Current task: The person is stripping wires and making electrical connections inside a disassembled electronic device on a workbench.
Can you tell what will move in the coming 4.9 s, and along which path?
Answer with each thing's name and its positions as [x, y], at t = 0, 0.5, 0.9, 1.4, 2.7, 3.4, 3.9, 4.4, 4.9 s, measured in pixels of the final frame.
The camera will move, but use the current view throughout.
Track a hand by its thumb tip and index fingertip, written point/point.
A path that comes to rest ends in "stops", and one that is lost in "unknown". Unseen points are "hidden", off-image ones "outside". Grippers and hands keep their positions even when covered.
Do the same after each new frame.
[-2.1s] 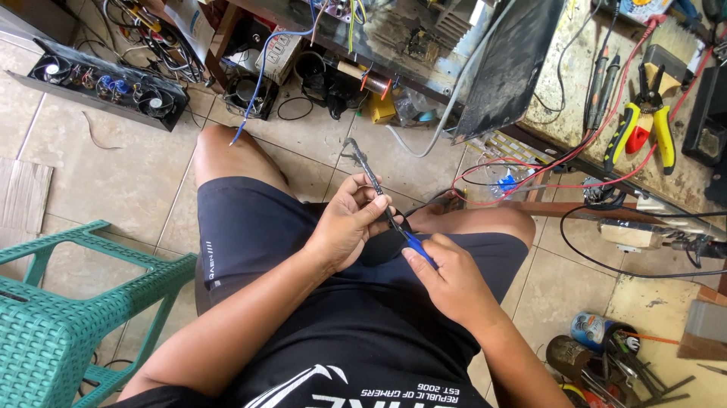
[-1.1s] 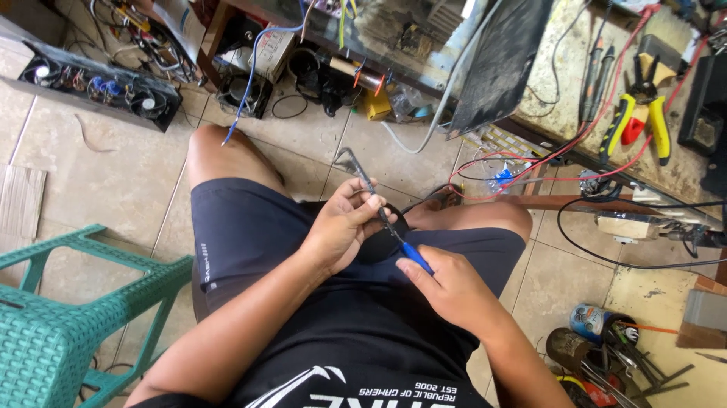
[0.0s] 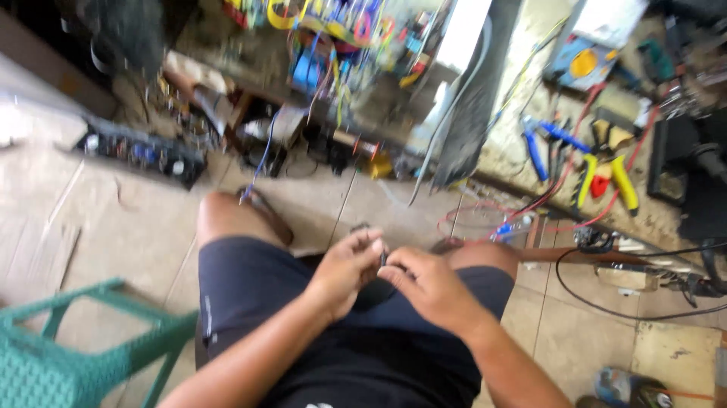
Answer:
dark power cord with plug: [379, 254] [385, 263] [386, 249] [380, 252] [377, 256] [379, 250] [392, 255] [361, 273] [365, 283]
left hand: [378, 243]/[379, 233] [385, 249]/[385, 248] [384, 249]/[387, 235] [379, 238]/[383, 245] [381, 247]/[385, 253] [378, 243]/[384, 252] [391, 256]/[393, 251] [423, 309]/[421, 304] [425, 315]/[427, 315]
right hand: [384, 272]/[385, 272] [388, 277]/[392, 285] [391, 245]/[385, 265] [387, 247]/[387, 267] [383, 256]/[380, 278] [386, 255]/[382, 275] [397, 250]/[393, 274] [431, 305]/[434, 319] [442, 318]/[434, 331]

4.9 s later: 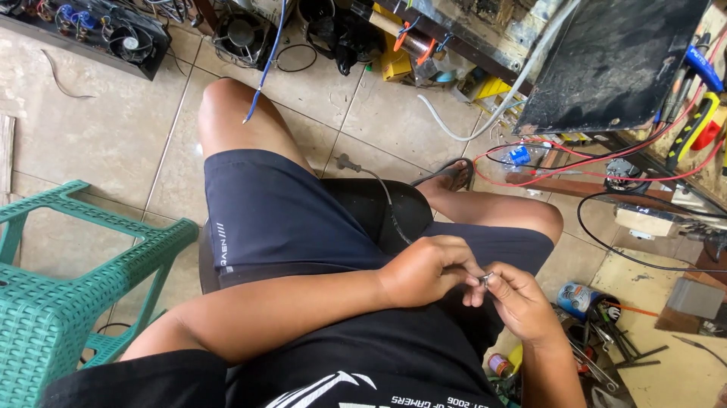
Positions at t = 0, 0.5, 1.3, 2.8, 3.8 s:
dark power cord with plug: [399, 230] [400, 225] [461, 231] [470, 254] [464, 201]
left hand: [472, 275]/[477, 277] [476, 258]/[480, 254] [470, 245]/[469, 223] [467, 249]/[483, 252] [461, 185]/[459, 188]
right hand: [488, 278]/[474, 288] [486, 259]/[475, 273] [477, 227]/[468, 245] [471, 250]/[458, 255] [477, 200]/[468, 214]

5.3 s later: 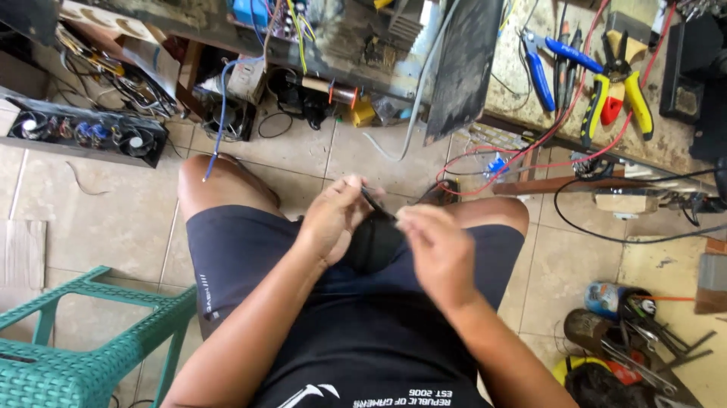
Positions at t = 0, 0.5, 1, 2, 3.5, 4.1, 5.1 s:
dark power cord with plug: [375, 204] [362, 201] [376, 210] [397, 239] [408, 224] [415, 243] [352, 232]
left hand: [356, 176]/[363, 180] [366, 205]/[368, 187] [380, 221]/[378, 194] [390, 236]/[395, 233] [403, 226]/[404, 224] [398, 250]/[398, 255] [378, 239]/[377, 226]
right hand: [401, 225]/[401, 222] [404, 197]/[401, 194] [388, 215]/[386, 208] [407, 227]/[405, 233] [412, 211]/[415, 207] [423, 225]/[419, 225] [375, 227]/[379, 232]

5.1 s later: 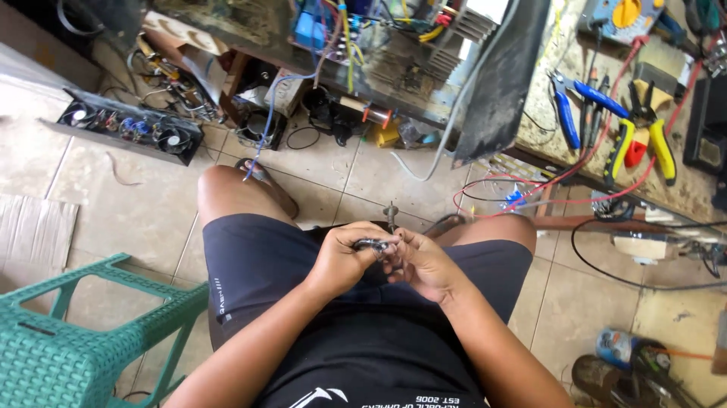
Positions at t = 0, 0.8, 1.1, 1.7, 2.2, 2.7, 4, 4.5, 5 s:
dark power cord with plug: [373, 244] [314, 237] [316, 259] [282, 262] [303, 204] [324, 149] [341, 180] [330, 184] [351, 215]
left hand: [398, 252]/[399, 239] [332, 228]/[333, 223] [305, 249]/[322, 222] [274, 236]/[280, 236] [293, 208]/[311, 184] [311, 154]/[320, 132] [343, 191]/[341, 178] [339, 190]/[331, 182] [336, 215]/[343, 220]
right hand: [394, 241]/[397, 247] [324, 263]/[333, 247] [323, 264]/[317, 244] [344, 236]/[333, 220] [370, 232]/[365, 226] [365, 217]/[365, 218] [348, 178]/[346, 172] [334, 180]/[338, 177] [349, 199]/[357, 202]

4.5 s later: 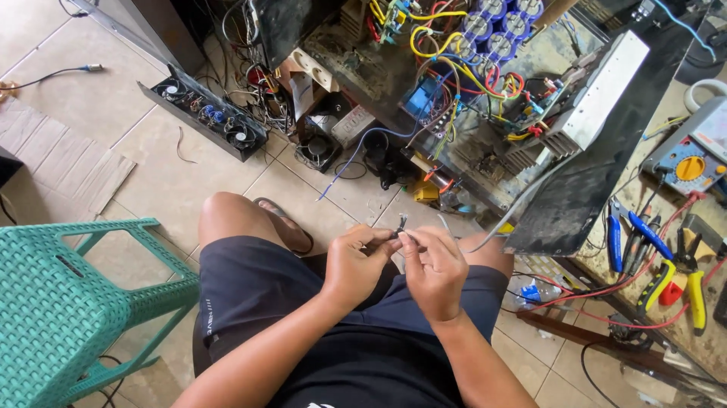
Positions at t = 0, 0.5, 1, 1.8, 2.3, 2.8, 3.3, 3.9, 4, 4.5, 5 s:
dark power cord with plug: [394, 235] [406, 270] [401, 242] [412, 284] [406, 273] [390, 252] [423, 272] [416, 290] [410, 276] [411, 255] [410, 258]
left hand: [398, 242]/[393, 232] [393, 265]/[398, 272] [397, 246]/[397, 242] [401, 287]/[401, 287] [398, 273]/[409, 276] [383, 240]/[390, 240] [396, 273]/[411, 271] [408, 291]/[415, 295] [402, 279]/[409, 273] [403, 250]/[414, 253] [415, 243]/[423, 242]
right hand: [402, 234]/[406, 232] [408, 254]/[413, 259] [415, 256]/[414, 256] [421, 248]/[424, 253] [432, 238]/[432, 244] [417, 277]/[417, 279] [447, 277]/[443, 278] [487, 243]/[484, 250] [483, 247]/[478, 253] [424, 265]/[419, 262] [429, 297]/[433, 288]

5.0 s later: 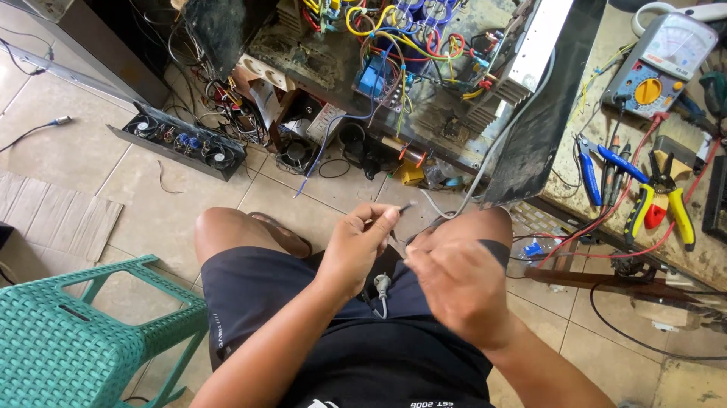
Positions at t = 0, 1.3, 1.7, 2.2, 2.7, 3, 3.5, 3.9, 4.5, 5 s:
dark power cord with plug: [390, 230] [412, 225] [395, 246] [411, 221] [395, 236] [410, 240] [426, 257] [414, 223] [421, 257] [418, 246]
left hand: [394, 216]/[402, 214] [394, 230]/[404, 217] [384, 243]/[388, 239] [401, 225]/[402, 219] [398, 233]/[402, 232] [406, 264]/[414, 259] [411, 264]/[417, 258] [402, 216]/[408, 216] [405, 258]/[414, 234] [412, 239]/[413, 238]
right hand: [410, 260]/[412, 251] [455, 264]/[443, 261] [476, 204]/[466, 207] [400, 244]/[397, 234] [407, 246]/[413, 249] [437, 264]/[427, 261] [460, 225]/[456, 230] [428, 258]/[430, 263] [461, 243]/[456, 267] [444, 306]/[448, 313]

